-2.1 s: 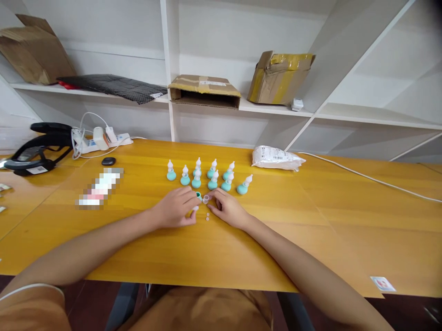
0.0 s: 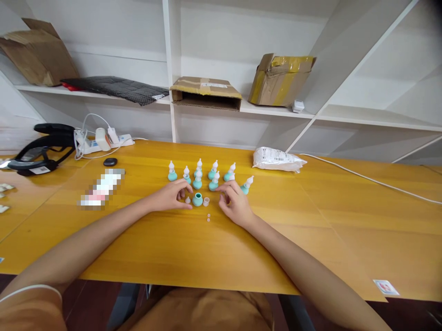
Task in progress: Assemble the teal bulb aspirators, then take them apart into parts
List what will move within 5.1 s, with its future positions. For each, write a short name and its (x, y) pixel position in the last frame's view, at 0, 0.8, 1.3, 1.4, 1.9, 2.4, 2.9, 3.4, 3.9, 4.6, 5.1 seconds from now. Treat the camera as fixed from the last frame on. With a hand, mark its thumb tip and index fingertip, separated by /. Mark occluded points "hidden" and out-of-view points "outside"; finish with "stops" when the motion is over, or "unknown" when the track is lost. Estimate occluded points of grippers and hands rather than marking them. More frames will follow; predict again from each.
teal aspirator bulb: (213, 186) (219, 190) (199, 217) (197, 219) (196, 221) (191, 217) (192, 213) (193, 215) (195, 219) (195, 218) (197, 225)
clear aspirator collar: (215, 180) (211, 195) (208, 207) (207, 209) (205, 218) (195, 213) (194, 209) (197, 210) (202, 217) (202, 216) (206, 225)
white aspirator nozzle: (217, 175) (215, 189) (213, 199) (211, 203) (216, 211) (206, 217) (207, 214) (207, 216) (208, 219) (209, 219) (221, 200)
left hand: (191, 205)/(190, 196) (187, 205)/(189, 208) (202, 223)/(207, 210) (200, 224)/(207, 212) (205, 223)/(207, 222) (207, 220)/(206, 215) (207, 217)/(206, 213) (208, 217)/(206, 215) (208, 221)/(208, 218) (207, 219)/(202, 218) (203, 232)/(206, 225)
right hand: (220, 198)/(213, 191) (224, 191)/(218, 183) (212, 216)/(211, 207) (211, 215)/(210, 202) (219, 207)/(213, 210) (207, 219)/(209, 216) (214, 216)/(207, 214) (213, 214)/(215, 216) (216, 215)/(213, 217) (209, 225)/(208, 219) (220, 204)/(217, 202)

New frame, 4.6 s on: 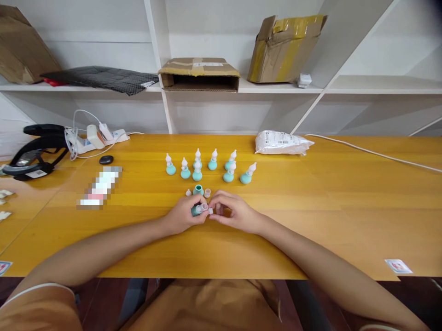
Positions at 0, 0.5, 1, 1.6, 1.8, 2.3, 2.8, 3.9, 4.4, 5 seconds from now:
teal aspirator bulb: (196, 211) (199, 218) (200, 212) (201, 212) (201, 212) (198, 208) (198, 208) (202, 217) (206, 219) (210, 221)
clear aspirator collar: (204, 208) (208, 217) (210, 207) (211, 209) (210, 209) (208, 204) (209, 204) (214, 216) (229, 191) (225, 193)
white aspirator nozzle: (211, 211) (222, 191) (215, 194) stops
left hand: (208, 211)/(203, 210) (205, 224)/(208, 217) (210, 215)/(212, 213) (212, 214)/(206, 209) (212, 214)/(206, 209) (209, 209)/(203, 204) (210, 210)/(204, 205) (213, 227)/(206, 211) (214, 230)/(211, 220) (214, 233)/(211, 211)
right hand: (211, 217)/(209, 212) (222, 195)/(218, 193) (218, 196)/(215, 194) (214, 213)/(210, 211) (215, 213)/(211, 213) (214, 210)/(213, 213) (215, 213)/(213, 213) (214, 222)/(210, 217) (227, 193)/(226, 192) (225, 203)/(222, 193)

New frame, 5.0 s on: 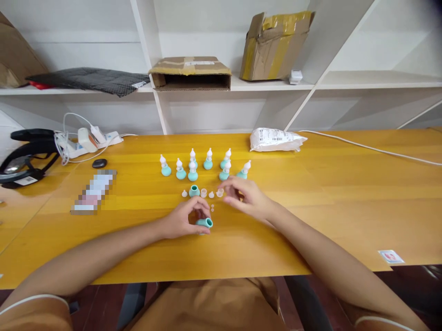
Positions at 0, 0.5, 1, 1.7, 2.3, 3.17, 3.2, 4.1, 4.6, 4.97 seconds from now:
teal aspirator bulb: (204, 222) (223, 205) (230, 191) stops
teal aspirator bulb: (242, 176) hidden hidden (240, 161) (200, 221) (197, 219) (198, 219) (200, 221) (200, 219) (196, 214)
clear aspirator collar: (245, 170) hidden hidden (251, 159) (210, 212) (205, 204) (205, 204) (207, 205) (208, 206) (205, 201)
white aspirator nozzle: (248, 165) (248, 165) (248, 165) (259, 158) (216, 205) (210, 197) (210, 197) (210, 198) (211, 202) (210, 195)
left hand: (211, 234)/(207, 212) (211, 236)/(210, 207) (213, 237)/(211, 211) (211, 235)/(212, 225) (211, 233)/(209, 227) (206, 217)/(204, 230) (206, 217)/(204, 231) (209, 220)/(203, 230) (210, 220)/(198, 231) (206, 212)/(200, 225)
right hand: (221, 202)/(217, 193) (227, 205)/(225, 200) (228, 189)/(228, 186) (251, 164)/(249, 159) (213, 214)/(211, 195) (213, 209)/(205, 205) (213, 209)/(205, 205) (214, 209)/(210, 209) (214, 210)/(213, 214) (227, 199)/(225, 205)

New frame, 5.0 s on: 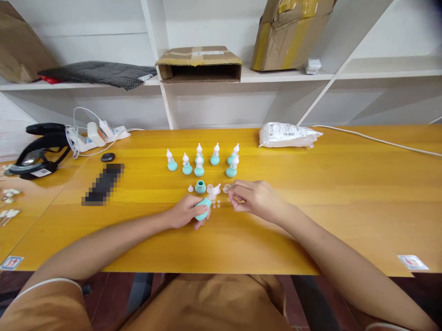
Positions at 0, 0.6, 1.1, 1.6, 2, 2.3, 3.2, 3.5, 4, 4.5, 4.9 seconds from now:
teal aspirator bulb: (202, 209) (204, 212) (201, 209) (198, 217) (195, 212) (195, 204) (200, 208) (200, 207) (200, 207) (200, 211) (200, 215)
clear aspirator collar: (211, 197) (213, 200) (210, 203) (207, 218) (205, 214) (202, 202) (209, 208) (210, 206) (210, 205) (209, 212) (209, 216)
white aspirator nozzle: (216, 190) (218, 192) (217, 199) (222, 194) (211, 215) (208, 209) (212, 215) (212, 214) (212, 213) hidden hidden
tiny clear tip cap: hidden hidden hidden hidden hidden hidden (216, 214) (228, 201) (223, 205) hidden hidden
left hand: (212, 207)/(205, 220) (214, 212)/(204, 223) (208, 218)/(213, 213) (210, 221)/(209, 220) (214, 220)/(211, 212) (214, 214)/(203, 207) (217, 222)/(207, 214) (216, 219)/(208, 212) (216, 218)/(209, 213) (217, 227)/(209, 218) (215, 235)/(211, 224)
right hand: (234, 195)/(232, 201) (230, 190)/(225, 190) (221, 192)/(218, 198) (224, 189)/(221, 192) (209, 211)/(211, 209) (217, 210)/(208, 208) (218, 216)/(219, 217) (231, 200)/(231, 203) (226, 204)/(226, 206) (219, 216)/(208, 216) (218, 218)/(209, 217)

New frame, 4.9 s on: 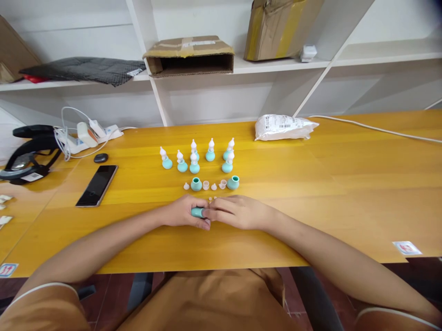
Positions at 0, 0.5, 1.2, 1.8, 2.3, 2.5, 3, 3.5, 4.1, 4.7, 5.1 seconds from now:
teal aspirator bulb: (197, 212) (198, 221) (199, 220) (199, 225) (202, 213) (202, 212) (196, 221) (203, 222) (202, 218) (190, 198) (192, 200)
clear aspirator collar: (206, 213) (208, 220) (210, 220) (211, 225) (212, 211) (213, 209) (218, 210) (249, 181) (243, 183) stops
white aspirator nozzle: hidden hidden (212, 229) hidden hidden hidden (209, 220) (217, 222) hidden hidden (249, 171)
left hand: (211, 232)/(208, 221) (205, 248)/(212, 221) (216, 240)/(207, 216) (213, 236)/(206, 225) (207, 214)/(206, 209) (209, 214)/(206, 207) (211, 233)/(202, 224) (216, 228)/(212, 222) (212, 221)/(210, 218) (201, 198)/(197, 195) (203, 201)/(199, 196)
right hand: (215, 215)/(206, 215) (215, 219)/(209, 220) (215, 220)/(210, 219) (214, 223)/(212, 224) (217, 213)/(213, 213) (218, 211)/(215, 210) (220, 213)/(216, 208) (249, 182)/(252, 183) (249, 180)/(246, 175) (209, 220)/(204, 218) (247, 178)/(247, 178)

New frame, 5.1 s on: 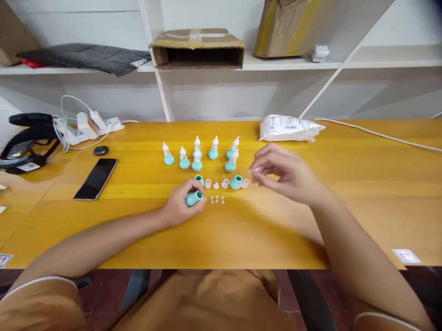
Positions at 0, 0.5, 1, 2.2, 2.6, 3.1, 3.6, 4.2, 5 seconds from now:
teal aspirator bulb: (193, 198) (202, 206) (202, 217) (262, 183) stops
white aspirator nozzle: (254, 171) (253, 186) (251, 187) (251, 187) (251, 187) (251, 187) (251, 187) (251, 187) hidden
teal bulb aspirator with white nozzle: (231, 163) (231, 163) (231, 163) (231, 163) (231, 163) (231, 163) (230, 163) (233, 185) (208, 216)
left hand: (204, 199)/(201, 195) (207, 212)/(211, 197) (208, 228)/(220, 202) (213, 232)/(220, 226) (213, 232)/(220, 227) (215, 226)/(218, 229) (216, 226)/(217, 230) (214, 231)/(222, 208) (216, 212)/(214, 217)
right hand: (252, 178)/(251, 178) (253, 189)/(250, 185) (210, 229)/(209, 219) (264, 187)/(262, 181) (263, 188)/(259, 181) (254, 169)/(251, 167) (241, 164)/(229, 157) (250, 173)/(247, 172) (220, 204)/(211, 200)

